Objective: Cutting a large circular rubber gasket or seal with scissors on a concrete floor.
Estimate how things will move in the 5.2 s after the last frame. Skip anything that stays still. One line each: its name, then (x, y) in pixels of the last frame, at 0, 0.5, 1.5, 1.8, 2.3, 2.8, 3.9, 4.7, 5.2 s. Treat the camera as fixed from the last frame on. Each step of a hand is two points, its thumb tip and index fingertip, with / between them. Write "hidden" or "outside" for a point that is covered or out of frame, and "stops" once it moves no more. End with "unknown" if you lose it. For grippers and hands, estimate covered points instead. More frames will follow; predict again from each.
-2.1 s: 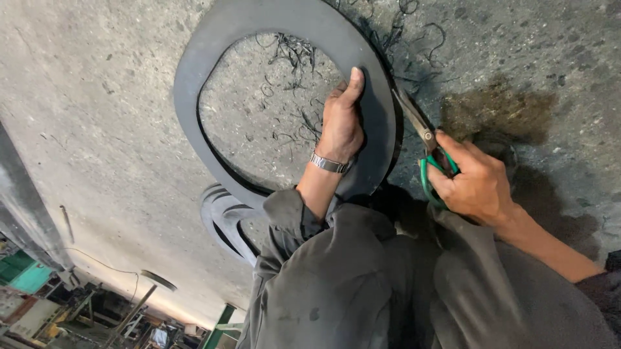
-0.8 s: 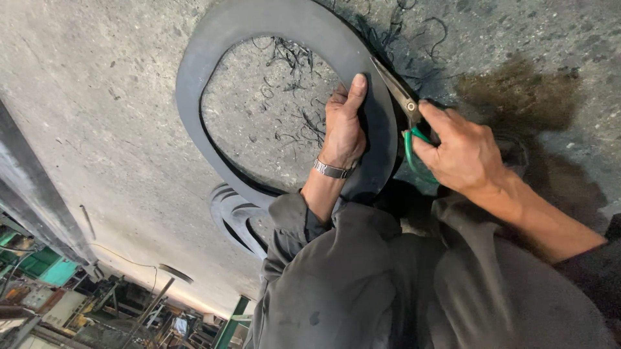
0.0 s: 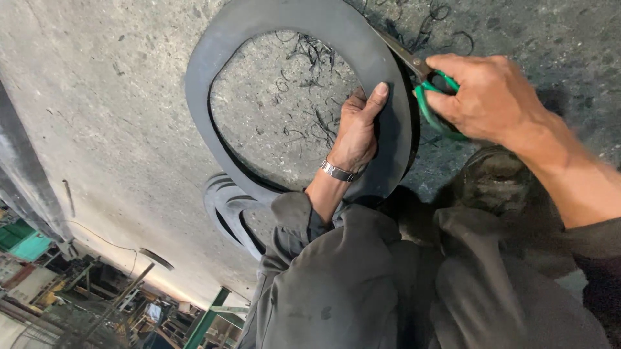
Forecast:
green-handled scissors: (422, 73) (404, 48) (438, 32) (444, 53) (407, 120) (432, 154) (397, 47) (489, 88) (498, 105)
smooth gray rubber ring gasket: (298, 102) (293, 101) (316, 107) (312, 114) (284, 118) (284, 115) (284, 108) (295, 98) (309, 89)
left hand: (382, 87)/(392, 81) (378, 88)/(387, 79) (330, 195)/(323, 191) (318, 201)/(301, 204) (354, 102)/(369, 95) (363, 89)/(379, 84) (372, 94)/(386, 87) (389, 97)/(408, 85) (412, 100)/(411, 95)
right hand: (427, 97)/(429, 68) (414, 67)/(412, 39) (421, 63)/(439, 22) (426, 86)/(446, 49) (393, 146)/(406, 116) (428, 177)/(443, 146) (406, 70)/(409, 42) (474, 107)/(493, 88) (484, 122)/(500, 101)

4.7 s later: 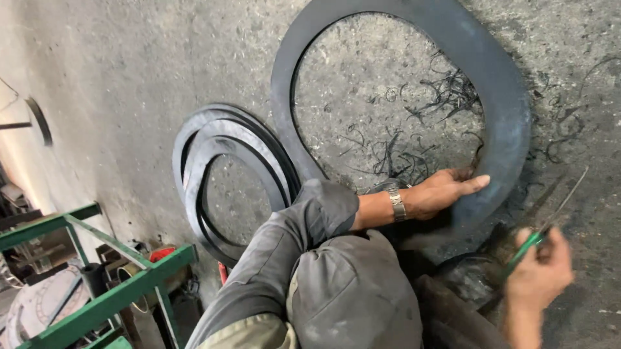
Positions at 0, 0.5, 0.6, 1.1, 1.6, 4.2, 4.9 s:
green-handled scissors: (541, 231) (524, 244) (525, 241) (519, 238) (518, 238) (575, 334) (403, 191)
smooth gray rubber ring gasket: (398, 111) (415, 112) (425, 108) (412, 112) (399, 106) hidden hidden
dark rubber ring gasket with ragged inner edge: hidden hidden hidden hidden hidden outside (516, 150)
left hand: (485, 180)/(484, 181) (491, 196)/(470, 187) (492, 186)/(474, 172) (476, 185)/(461, 169) (420, 140)/(427, 140) (341, 69)/(342, 56) (375, 75)/(385, 107)
right hand: (522, 235)/(540, 232) (506, 247)/(526, 242) (513, 252)/(532, 246) (505, 249)/(524, 241) (511, 256)/(527, 244) (557, 322)/(576, 345) (405, 214)/(420, 180)

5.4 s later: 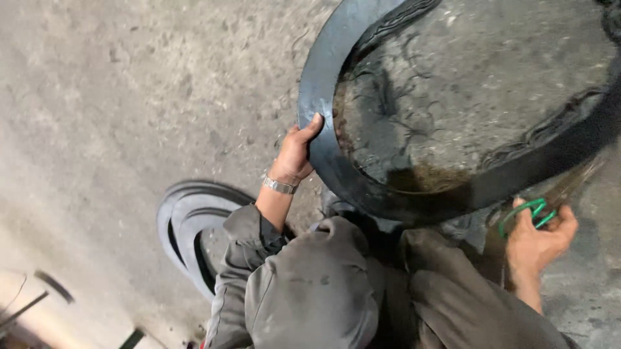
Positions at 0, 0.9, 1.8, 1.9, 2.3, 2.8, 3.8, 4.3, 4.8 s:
green-handled scissors: (545, 202) hidden (412, 182) (407, 178) (402, 175) (395, 152) (430, 195) (456, 213) (443, 205)
dark rubber ring gasket with ragged inner edge: (466, 87) (417, 107) (412, 118) (414, 120) (417, 124) (419, 129) (465, 132) (469, 154) (459, 149)
left hand: (316, 116)/(332, 115) (323, 136)/(348, 142) (349, 153)/(359, 141) (353, 155)/(362, 144) (369, 166)/(372, 164) (391, 174)/(396, 167) (370, 136)/(376, 134) (392, 168)/(399, 165) (391, 168)/(398, 165)
right hand: (520, 207)/(557, 207) (517, 189)/(526, 180) (423, 206)/(418, 178) (416, 204)/(413, 174) (408, 199)/(404, 187) (400, 175)/(396, 169) (444, 218)/(433, 209) (467, 235)/(464, 209) (464, 235)/(447, 222)

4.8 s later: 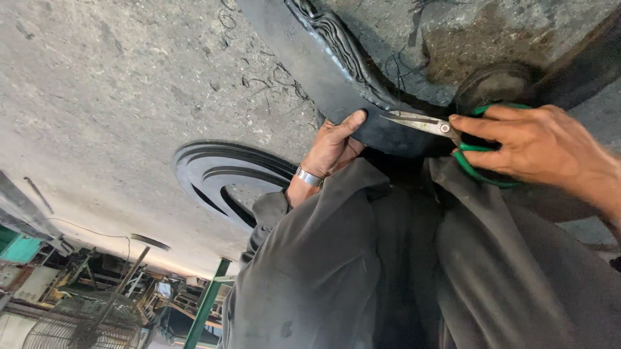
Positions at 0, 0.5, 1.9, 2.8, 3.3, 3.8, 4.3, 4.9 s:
green-handled scissors: (447, 128) (423, 129) (436, 120) (444, 136) (434, 133) (427, 129) (437, 131) (441, 128)
dark rubber ring gasket with ragged inner edge: (441, 44) (431, 39) (434, 40) (425, 48) (427, 46) (425, 46) stops
left hand: (358, 115)/(369, 103) (358, 117)/(366, 99) (339, 89)/(338, 72) (349, 115)/(358, 98) (356, 115)/(365, 102) (357, 113)/(367, 98) (350, 110)/(359, 97) (351, 110)/(359, 94)
right hand: (485, 158)/(458, 148) (451, 161)/(435, 153) (457, 150)/(445, 134) (483, 159)/(458, 158) (465, 161)/(443, 158) (449, 162)/(436, 153) (462, 159)/(448, 150) (462, 158)/(455, 136)

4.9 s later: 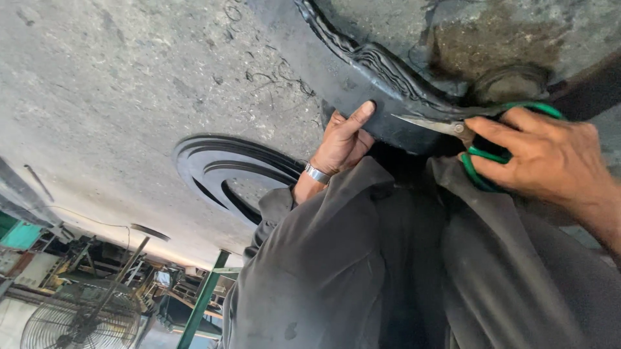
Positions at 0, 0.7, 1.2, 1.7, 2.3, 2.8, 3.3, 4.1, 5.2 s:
green-handled scissors: (460, 129) (447, 126) (442, 124) (440, 128) (439, 129) (424, 116) (438, 122) (391, 93) (492, 142)
dark rubber ring gasket with ragged inner edge: (446, 41) (446, 41) (443, 42) (438, 42) (437, 44) (434, 41) (433, 40) (446, 42) (473, 57)
left hand: (367, 106)/(376, 91) (368, 106)/(378, 90) (369, 107)/(377, 91) (367, 106)/(377, 94) (367, 108)/(377, 95) (374, 108)/(377, 101) (368, 111)/(376, 97) (395, 128)/(399, 109) (364, 103)/(384, 94)
right hand: (481, 161)/(475, 138) (461, 158)/(457, 128) (462, 157)/(451, 150) (457, 160)/(453, 136) (457, 158)/(448, 150) (444, 147)/(440, 118) (461, 153)/(448, 138) (404, 127)/(400, 90) (504, 176)/(500, 134)

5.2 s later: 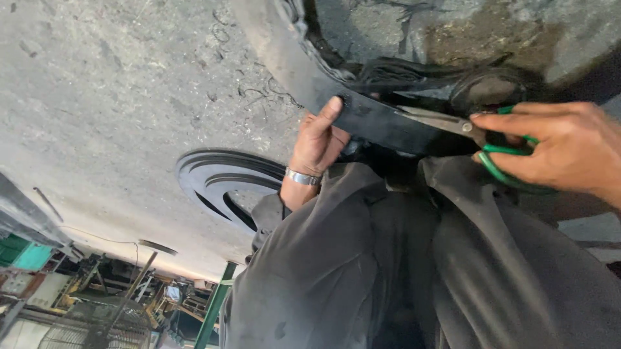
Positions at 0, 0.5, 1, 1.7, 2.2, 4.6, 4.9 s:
green-handled scissors: (469, 128) (435, 120) (408, 117) (416, 114) (393, 113) hidden (456, 125)
dark rubber ring gasket with ragged inner edge: (437, 44) (425, 36) (418, 33) (421, 28) (415, 31) (415, 31) (420, 33)
left hand: (334, 101)/(354, 90) (339, 109)/(351, 94) (348, 111)/(355, 90) (348, 114)/(360, 109) (353, 113)/(356, 91) (319, 113)/(345, 100) (334, 116)/(345, 99)
right hand: (484, 161)/(476, 119) (464, 152)/(449, 139) (430, 152)/(417, 125) (432, 146)/(425, 103) (414, 150)/(407, 137) unknown

